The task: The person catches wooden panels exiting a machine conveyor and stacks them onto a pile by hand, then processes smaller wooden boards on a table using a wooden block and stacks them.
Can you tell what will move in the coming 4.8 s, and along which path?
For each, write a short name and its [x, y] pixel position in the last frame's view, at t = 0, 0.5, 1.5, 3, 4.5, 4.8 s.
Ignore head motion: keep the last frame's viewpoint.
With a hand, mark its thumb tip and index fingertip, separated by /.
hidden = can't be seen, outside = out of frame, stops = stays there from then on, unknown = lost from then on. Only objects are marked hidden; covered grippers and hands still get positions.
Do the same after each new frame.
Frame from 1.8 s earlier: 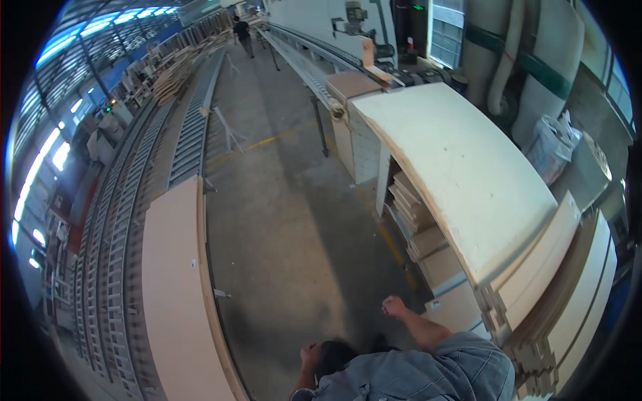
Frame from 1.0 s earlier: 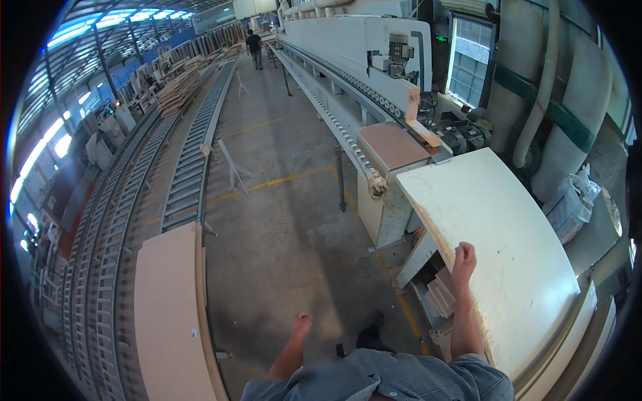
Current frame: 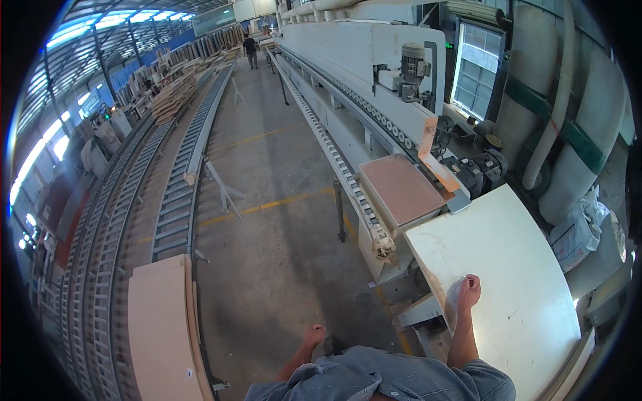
left hand: [324, 328]/[323, 330] [315, 337]/[314, 335] [315, 333]/[313, 332] [312, 371]/[313, 372] outside outside
right hand: [468, 279]/[468, 277] [473, 279]/[474, 278] [471, 282]/[472, 279] [467, 272]/[468, 269] [251, 347]/[252, 347] [224, 368]/[224, 368]

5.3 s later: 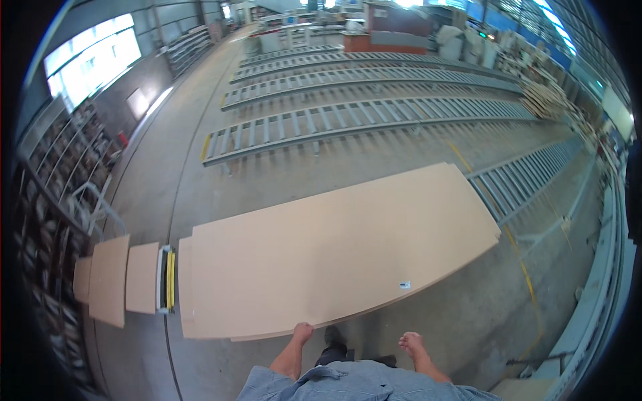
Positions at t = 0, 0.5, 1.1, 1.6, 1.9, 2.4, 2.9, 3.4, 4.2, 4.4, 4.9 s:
left hand: [313, 329]/[310, 328] [328, 322]/[323, 324] [321, 329]/[320, 327] [318, 339]/[317, 337] [325, 345]/[324, 342] [370, 388]/[367, 389] [373, 373]/[372, 371] [411, 382]/[409, 381] [406, 391]/[404, 390] [401, 389]/[399, 386] [395, 381]/[395, 379]
right hand: [404, 335]/[404, 334] [394, 351]/[394, 350] outside outside outside outside outside outside stops

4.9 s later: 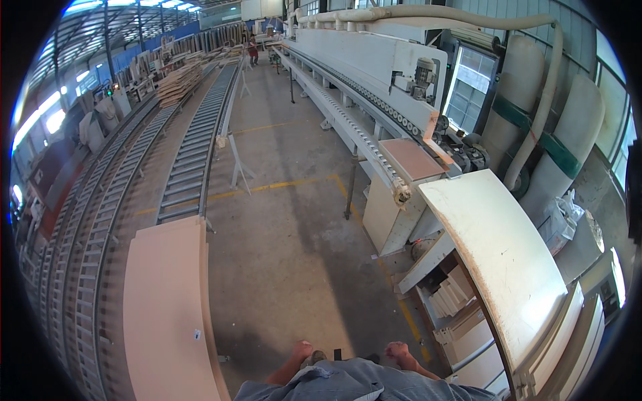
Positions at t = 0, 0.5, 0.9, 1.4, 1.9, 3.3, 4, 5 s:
left hand: [311, 350]/[310, 349] [311, 348]/[310, 349] [311, 348]/[310, 347] [308, 351]/[308, 349] [311, 349]/[311, 347] [309, 345]/[310, 345] [335, 336]/[336, 336] [476, 260]/[475, 258]
right hand: [388, 345]/[387, 346] [389, 347]/[387, 348] [388, 344]/[386, 345] [387, 345]/[386, 347] [386, 345]/[385, 346] [398, 354]/[394, 356] [449, 354]/[448, 352] [507, 339]/[508, 338]

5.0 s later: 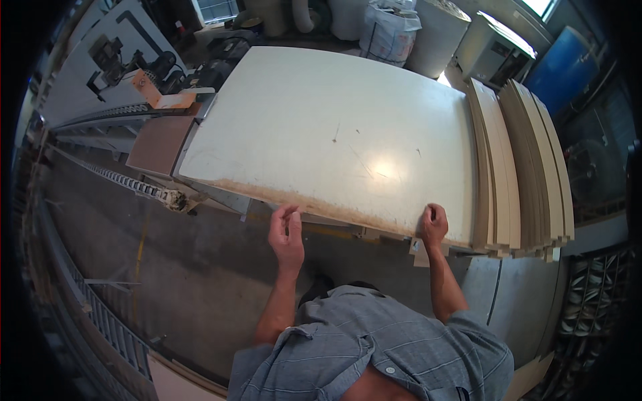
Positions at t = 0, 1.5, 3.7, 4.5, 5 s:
left hand: [293, 215]/[293, 206] [292, 334]/[228, 254] outside/[367, 392] [411, 238]/[405, 221] [356, 282]/[344, 267]
right hand: [430, 209]/[430, 206] [434, 212]/[435, 210] [435, 209]/[435, 207] [419, 210]/[419, 208] [410, 197]/[410, 195]

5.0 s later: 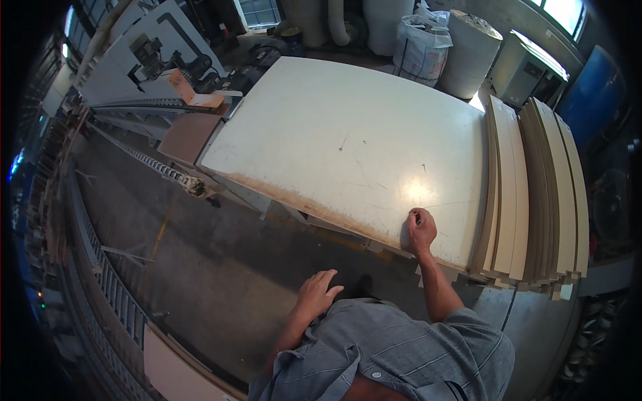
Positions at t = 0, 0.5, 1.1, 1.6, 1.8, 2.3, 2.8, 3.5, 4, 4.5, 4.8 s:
left hand: [341, 288]/[334, 271] [320, 287]/[312, 270] [326, 288]/[318, 273] [328, 290]/[318, 278] [331, 292]/[321, 280] [306, 289]/[297, 275] [283, 296]/[276, 286] [288, 279]/[281, 268] [284, 285]/[277, 276] [277, 291]/[271, 281] [279, 291]/[271, 281]
right hand: [414, 214]/[414, 212] [401, 206]/[402, 204] [386, 202]/[385, 200] [360, 195]/[359, 194] [357, 196]/[357, 193] [360, 190]/[361, 188] [343, 185]/[346, 183] [328, 184]/[329, 182] [325, 181]/[327, 180] stops

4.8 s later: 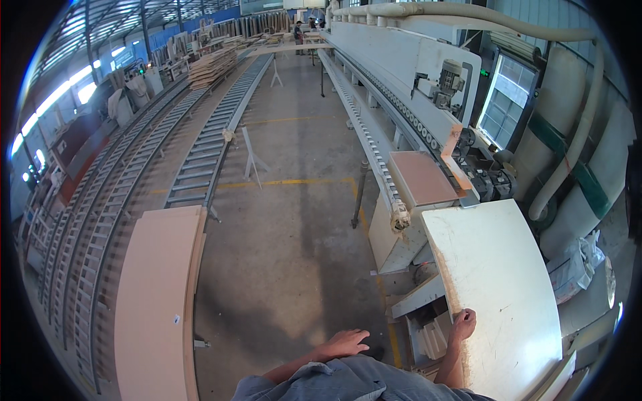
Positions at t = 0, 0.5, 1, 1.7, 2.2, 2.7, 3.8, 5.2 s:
right hand: [465, 312]/[466, 312] [465, 312]/[465, 311] [464, 311]/[464, 311] [464, 311]/[464, 311] [464, 311]/[464, 311] [464, 311]/[465, 311] [464, 308]/[463, 308] [325, 270]/[326, 270]

